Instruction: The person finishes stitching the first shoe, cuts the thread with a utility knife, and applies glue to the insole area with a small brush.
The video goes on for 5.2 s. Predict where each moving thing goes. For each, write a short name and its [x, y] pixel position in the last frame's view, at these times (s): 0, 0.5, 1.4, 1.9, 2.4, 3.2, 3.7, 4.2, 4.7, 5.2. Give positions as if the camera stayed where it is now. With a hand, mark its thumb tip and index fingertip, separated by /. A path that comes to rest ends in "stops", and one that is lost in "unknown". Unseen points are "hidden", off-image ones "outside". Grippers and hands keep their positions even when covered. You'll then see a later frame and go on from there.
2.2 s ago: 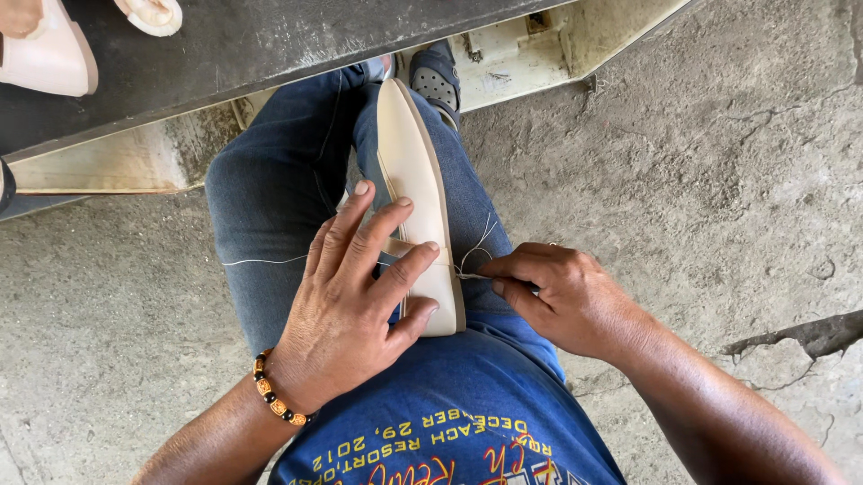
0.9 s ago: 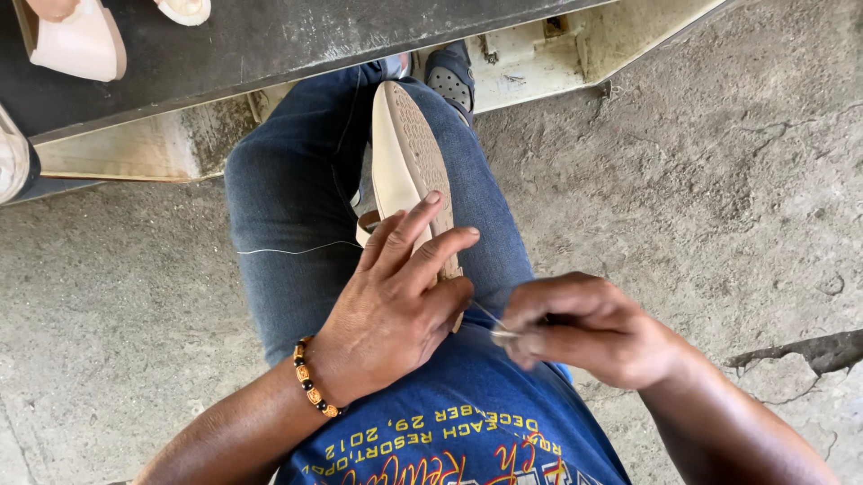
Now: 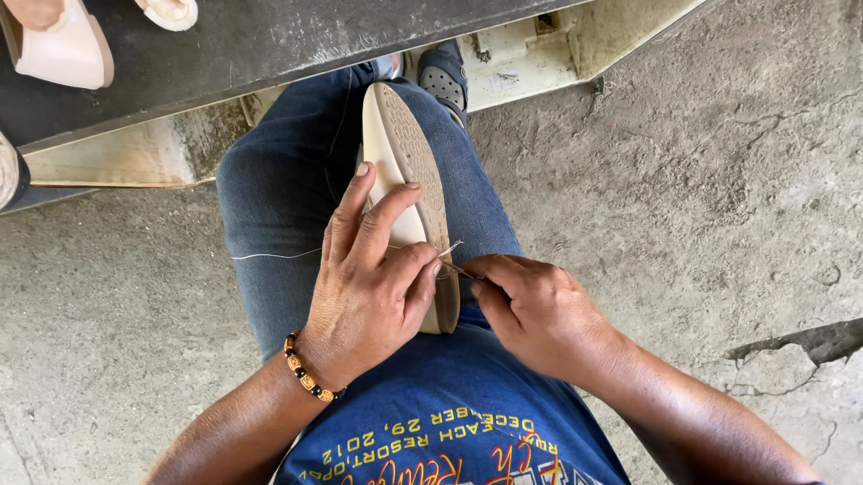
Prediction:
cream strap shoe: [409, 209] [412, 211] [415, 200] [412, 201] [413, 201] [423, 208] [426, 208] [422, 211] [411, 210] [321, 272]
wooden-handled stitching awl: [479, 279] [503, 304] [493, 270] [515, 279] [498, 273] [519, 282] [493, 278] [493, 281] [471, 272] [447, 235]
white stitching thread: [283, 256] [285, 257] [294, 256] [292, 256] [294, 257] [285, 260] [291, 261] [356, 262] [347, 257] [255, 318]
left hand: [430, 258]/[428, 259] [437, 261]/[435, 264] [462, 264]/[444, 270] [447, 264]/[440, 266] [446, 263]/[437, 264] [406, 263]/[395, 243] [363, 294]/[350, 313] [372, 267]/[328, 270] [330, 262]/[295, 281] [371, 270]/[395, 275]
right hand: [478, 286]/[464, 272] [504, 310]/[491, 305] [496, 278]/[481, 260] [503, 290]/[494, 287] [467, 269]/[464, 256] [505, 276]/[489, 281] [449, 297]/[488, 289] [447, 299]/[497, 302] [443, 294]/[479, 291] [417, 252]/[404, 232]

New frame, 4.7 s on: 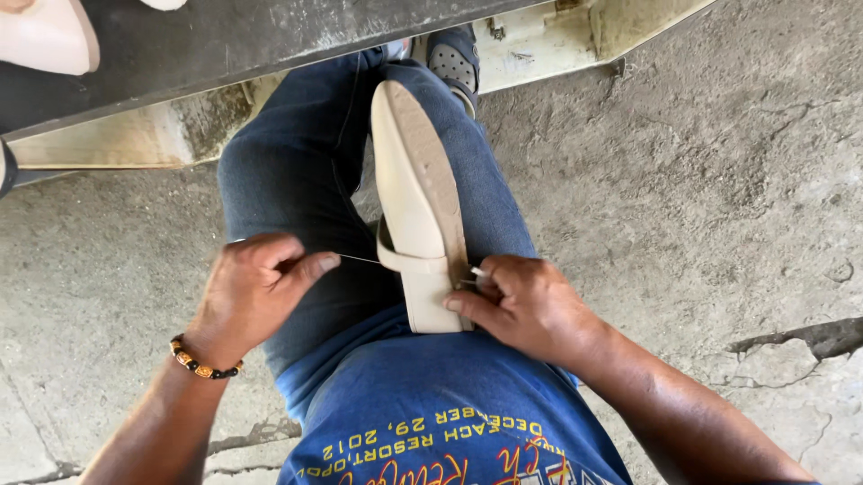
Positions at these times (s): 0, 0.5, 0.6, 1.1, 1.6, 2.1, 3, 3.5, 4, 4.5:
cream strap shoe: [421, 209] [326, 276] [326, 270] [338, 256] [338, 256] [349, 255] [350, 243] [352, 242] [351, 258] [416, 258]
wooden-handled stitching awl: [483, 276] [457, 244] [470, 235] [494, 164] hidden hidden hidden hidden hidden [657, 351]
red utility knife: outside outside outside outside outside outside [336, 312] [325, 323] [364, 331] [628, 294]
white stitching thread: [353, 257] [259, 321] [356, 269] [305, 281] [266, 283] [222, 284] [250, 283] [250, 284] [224, 300] [245, 318]
left hand: [335, 261]/[298, 281] [379, 275]/[403, 279] [360, 301]/[381, 276] [241, 284]/[258, 280] [297, 308]/[300, 293] [389, 277]/[382, 268] [373, 254]/[381, 256] [377, 245]/[388, 239] [364, 235]/[354, 190] [401, 291]/[389, 269]
right hand: [453, 298]/[490, 296] [427, 257]/[413, 232] [432, 256]/[433, 212] [461, 180]/[467, 163] outside outside [458, 274]/[435, 244] [439, 287]/[433, 262] [492, 299]/[454, 237] [662, 291]/[647, 220]

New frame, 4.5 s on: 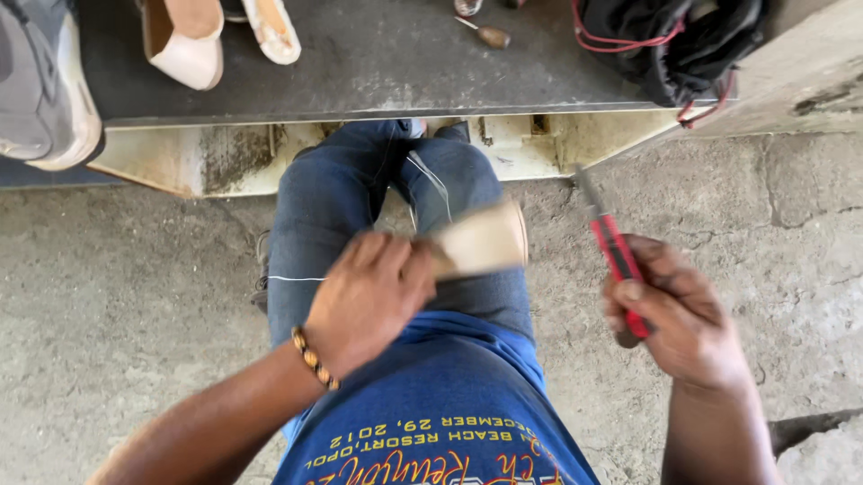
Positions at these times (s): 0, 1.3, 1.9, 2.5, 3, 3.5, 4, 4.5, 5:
cream strap shoe: [445, 252] [458, 273] [466, 272] [457, 273] [454, 265] [452, 264] [440, 267] [522, 258] [486, 238]
wooden-handled stitching awl: [626, 335] hidden hidden hidden [470, 20] [450, 13] stops
red utility knife: [614, 253] [513, 316] [555, 321] [448, 47] [427, 31] stops
white stitching thread: [297, 279] [348, 271] [350, 265] [325, 255] [313, 234] [305, 223] [284, 253] [251, 313] [272, 271]
left hand: [429, 278]/[424, 256] [480, 272]/[482, 272] [468, 254]/[472, 252] [477, 265]/[481, 265] [471, 260]/[475, 269] [473, 261]/[479, 264] [393, 226]/[398, 223] [383, 275]/[378, 278] [395, 241]/[391, 244]
right hand: [627, 290]/[615, 241] [522, 348]/[512, 293] [558, 354]/[559, 294] [464, 84]/[463, 56] [424, 51]/[445, 51] [436, 96]/[441, 75] [500, 301]/[501, 241] [578, 274]/[530, 286] [558, 264]/[473, 284]

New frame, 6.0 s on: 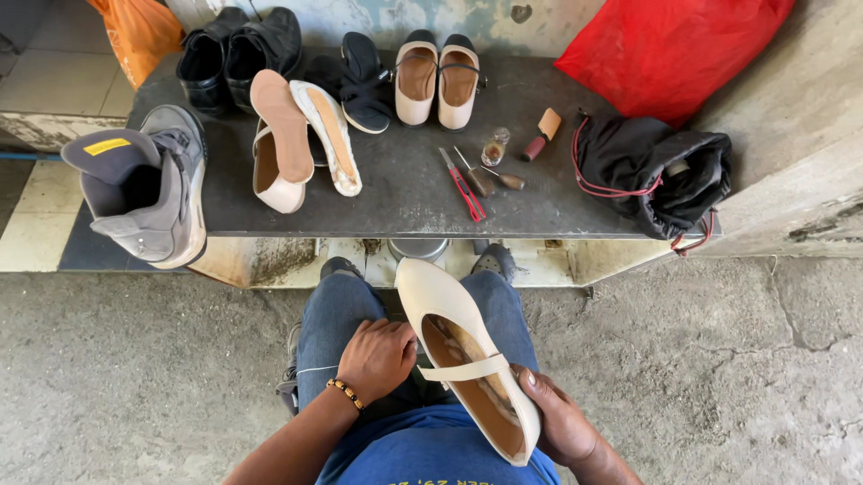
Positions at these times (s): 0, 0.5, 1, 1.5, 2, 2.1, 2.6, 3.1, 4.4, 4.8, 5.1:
cream strap shoe: [467, 360] [458, 355] [439, 346] [426, 340] [433, 291] [412, 295] [337, 177] [313, 136] [304, 144] stops
pair of black-toed beige flats: [437, 81] [437, 81] [437, 81] [437, 81] [437, 81] [437, 81] [437, 81] [437, 81] [421, 123] [429, 121] [449, 82]
white stitching thread: [318, 369] [308, 374] [316, 369] [375, 345] stops
left hand: [411, 345]/[406, 348] [403, 345]/[396, 348] [399, 357]/[394, 357] [402, 344]/[402, 336] [421, 344]/[418, 292] [439, 358]/[421, 309] [341, 249]/[309, 195] [313, 193]/[293, 158] [385, 311]/[377, 301] stops
right hand: [520, 372]/[481, 373] [511, 368]/[478, 371] [487, 358]/[455, 360] [475, 346]/[443, 354] [459, 335]/[451, 309] [435, 361]/[443, 314] [476, 311]/[469, 297] [432, 179]/[434, 163] [523, 117]/[496, 125] [532, 113]/[505, 120] [484, 97]/[491, 104]

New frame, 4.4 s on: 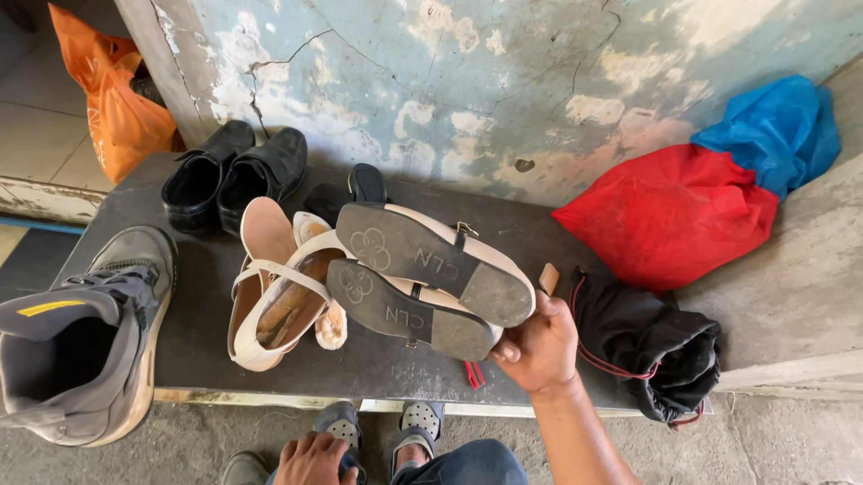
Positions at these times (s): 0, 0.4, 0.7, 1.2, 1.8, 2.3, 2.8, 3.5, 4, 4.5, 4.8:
pair of black-toed beige flats: [429, 280] [438, 280] [466, 252] [448, 228] stops
small glass glue bottle: [504, 311] [504, 311] [504, 311] [504, 311] [504, 311] [504, 311] [502, 311] [450, 334] [438, 327] stops
right hand: [539, 298]/[512, 304] [548, 296]/[522, 301] [505, 282]/[510, 285] [427, 274]/[439, 260] [546, 290]/[543, 281] [539, 338]/[543, 321] [480, 322]/[503, 314] [447, 349]/[453, 326] [433, 342]/[435, 313] [438, 346]/[440, 310] [438, 350]/[438, 304]

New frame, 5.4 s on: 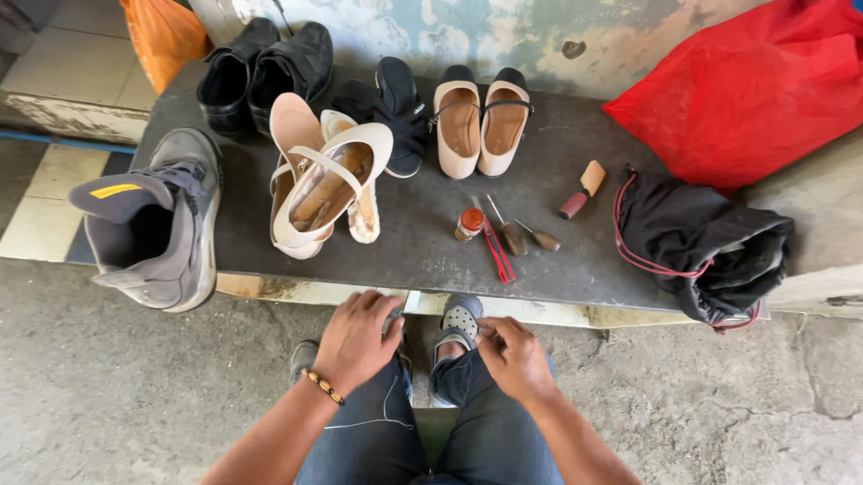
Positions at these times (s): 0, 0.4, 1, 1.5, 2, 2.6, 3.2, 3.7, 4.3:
small glass glue bottle: [469, 224] [469, 224] [465, 213] [456, 242] [450, 260] [475, 322] [482, 337] [477, 335] [496, 314]
left hand: [398, 323]/[400, 303] [454, 262]/[458, 217] [471, 227]/[469, 194] [458, 257]/[463, 220] [447, 259]/[445, 223] [484, 340]/[503, 280] [478, 341]/[461, 334] [473, 298]/[451, 333] [470, 330]/[485, 291]
right hand: [478, 337]/[478, 323] [470, 345]/[470, 336] [471, 346]/[466, 341] [468, 348]/[469, 341] [470, 343]/[470, 338] [477, 320]/[479, 298] [490, 360]/[470, 344] [468, 351]/[475, 324] [492, 349]/[487, 305]

